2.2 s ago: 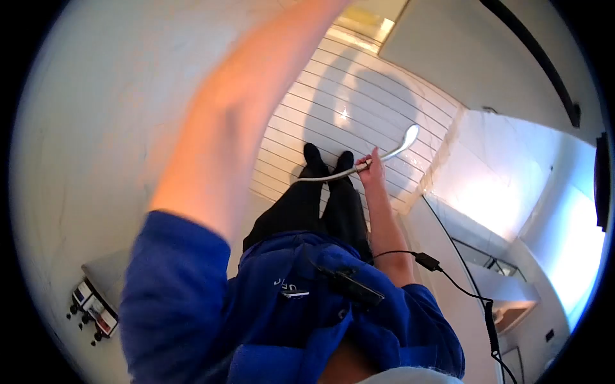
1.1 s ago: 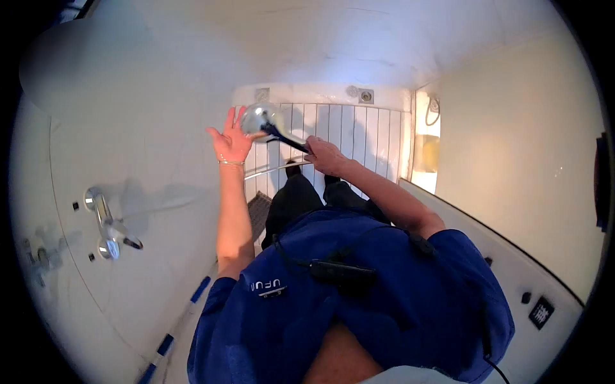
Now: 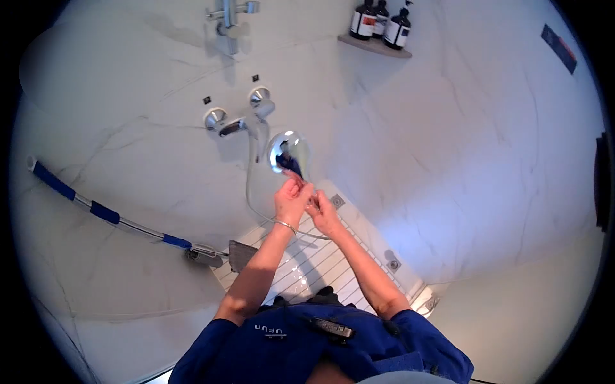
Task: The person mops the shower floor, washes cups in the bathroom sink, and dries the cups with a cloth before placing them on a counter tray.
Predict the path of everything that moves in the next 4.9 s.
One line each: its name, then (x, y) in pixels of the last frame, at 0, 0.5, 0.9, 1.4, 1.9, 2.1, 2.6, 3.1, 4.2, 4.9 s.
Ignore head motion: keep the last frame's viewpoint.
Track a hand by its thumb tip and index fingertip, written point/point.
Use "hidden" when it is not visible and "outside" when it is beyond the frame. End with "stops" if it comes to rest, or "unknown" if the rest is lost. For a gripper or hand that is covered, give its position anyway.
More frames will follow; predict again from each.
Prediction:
chrome handheld shower head: (290, 161) outside (329, 159) (358, 112) outside outside hidden hidden hidden hidden
blue and silver flat mop: (163, 238) (163, 238) (163, 238) (163, 238) (163, 238) (163, 238) (163, 238) (175, 236) (217, 345) (213, 359)
left hand: (308, 186)/(305, 182) (221, 280)/(209, 272) (204, 311)/(194, 309) (266, 154)/(256, 157) (229, 306)/(227, 306) outside outside (193, 364)/(187, 359) unknown
right hand: (304, 206)/(310, 198) outside (349, 193)/(352, 186) (352, 148)/(354, 140) outside outside (227, 188)/(228, 180) (149, 235)/(152, 227) (232, 342)/(226, 337) (221, 352)/(218, 347)

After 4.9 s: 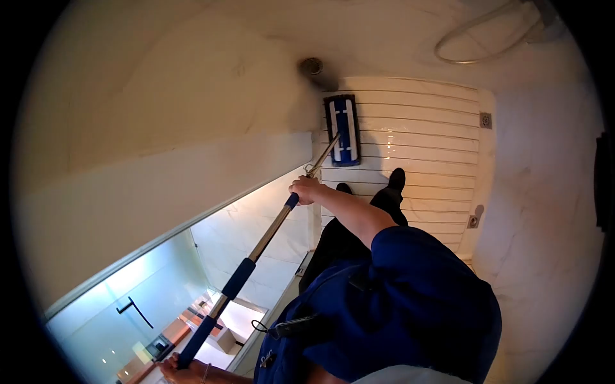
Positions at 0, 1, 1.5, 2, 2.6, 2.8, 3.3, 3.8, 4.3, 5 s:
blue and silver flat mop: (286, 208) (319, 202) (487, 179) (378, 229) (246, 223) (226, 216) (207, 232) (149, 249) (189, 318) (249, 359)
left hand: (162, 362)/(168, 364) (138, 321)/(132, 306) unknown
right hand: (298, 200)/(297, 192) (370, 162)/(368, 157) (433, 173)/(434, 167) (368, 200)/(367, 192) (326, 183)/(323, 180) (313, 180)/(311, 175) (287, 182)/(293, 183) (268, 179)/(275, 185) (242, 270)/(242, 275) (302, 282)/(307, 288)

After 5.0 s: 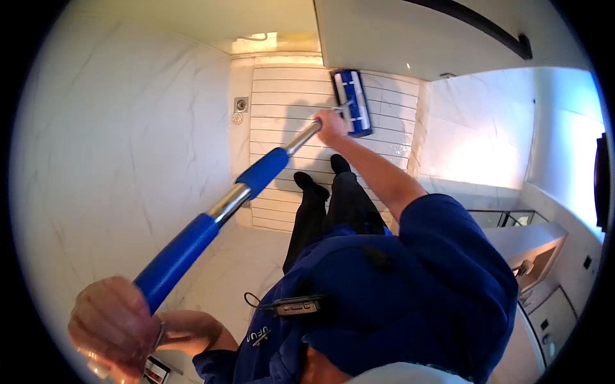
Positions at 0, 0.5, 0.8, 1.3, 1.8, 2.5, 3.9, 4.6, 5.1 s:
blue and silver flat mop: (306, 135) (332, 156) (346, 169) (369, 188) (230, 177) (138, 183) (127, 169) (350, 33) (291, 81)
frosted glass shower door with black handle: (432, 34) (432, 34) (432, 34) (432, 34) (432, 34) (359, 1) (505, 201) (495, 205) (442, 115)

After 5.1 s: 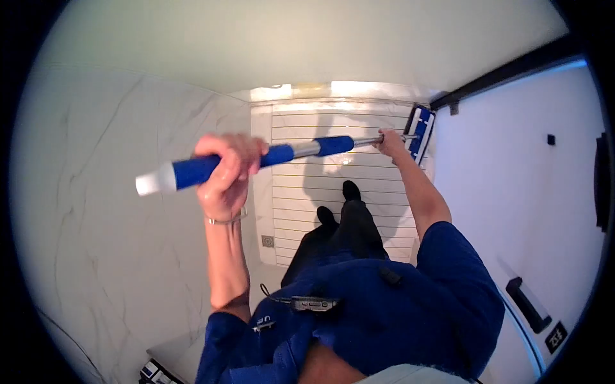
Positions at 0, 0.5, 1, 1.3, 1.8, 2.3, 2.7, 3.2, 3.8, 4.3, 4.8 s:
blue and silver flat mop: (354, 142) (223, 158) (231, 172) (315, 170) (353, 164) (244, 162) (221, 189) (375, 168) (262, 162) (205, 214) (206, 214)
left hand: (234, 161)/(231, 162) (90, 214)/(97, 225) unknown
right hand: (373, 143)/(379, 132) (255, 153)/(261, 145) (244, 181)/(247, 171) (315, 172)/(318, 162) (380, 158)/(378, 152) (258, 161)/(256, 155) (251, 180)/(250, 173) (382, 166)/(384, 158) (284, 162)/(286, 154) (244, 207)/(243, 197) (266, 204)/(257, 204)

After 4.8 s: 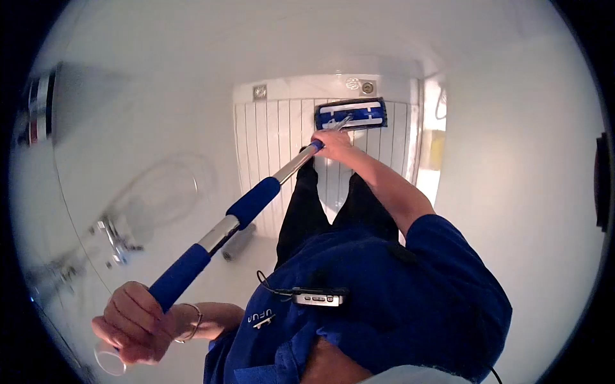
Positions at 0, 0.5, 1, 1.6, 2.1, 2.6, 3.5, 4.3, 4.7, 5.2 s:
blue and silver flat mop: (306, 155) (293, 218) (261, 284) (281, 283) (290, 259) (261, 309) (211, 256) (192, 153) (203, 108) (279, 146)
left hand: (120, 353)/(124, 340) outside unknown
right hand: (316, 154)/(315, 141) (323, 174)/(321, 162) (296, 245)/(288, 244) (314, 239)/(304, 241) (325, 190)/(316, 181) (290, 261)/(281, 263) (247, 246)/(242, 245) (235, 148)/(228, 145) (270, 119)/(262, 113) (286, 141)/(280, 136)

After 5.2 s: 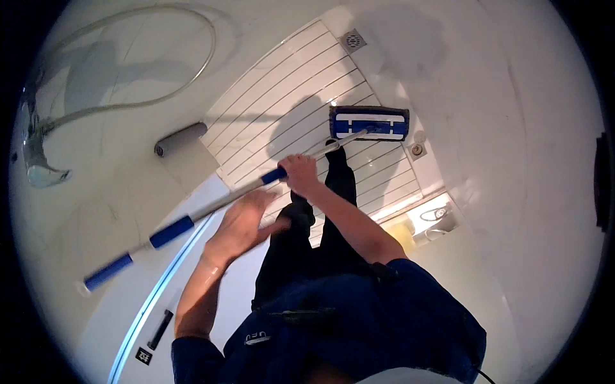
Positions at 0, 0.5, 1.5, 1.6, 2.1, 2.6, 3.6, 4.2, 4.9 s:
blue and silver flat mop: (273, 177) (293, 188) (279, 249) (278, 251) (252, 228) (262, 195) (291, 221) (296, 212) (291, 244)
left hand: (283, 228)/(277, 193) (291, 203)/(284, 199) (252, 260)/(254, 245) (249, 263)/(251, 248) (234, 263)/(228, 252) (261, 229)/(255, 211) (294, 243)/(293, 218) (294, 223)/(294, 207) (298, 267)/(296, 246)
right hand: (284, 178)/(283, 166) (363, 191)/(367, 185) (439, 219)/(442, 217) (442, 218)/(443, 218) (409, 170)/(411, 172) (381, 104)/(383, 107) (400, 183)/(404, 180) (389, 185)/(393, 183) (389, 202)/(391, 203)

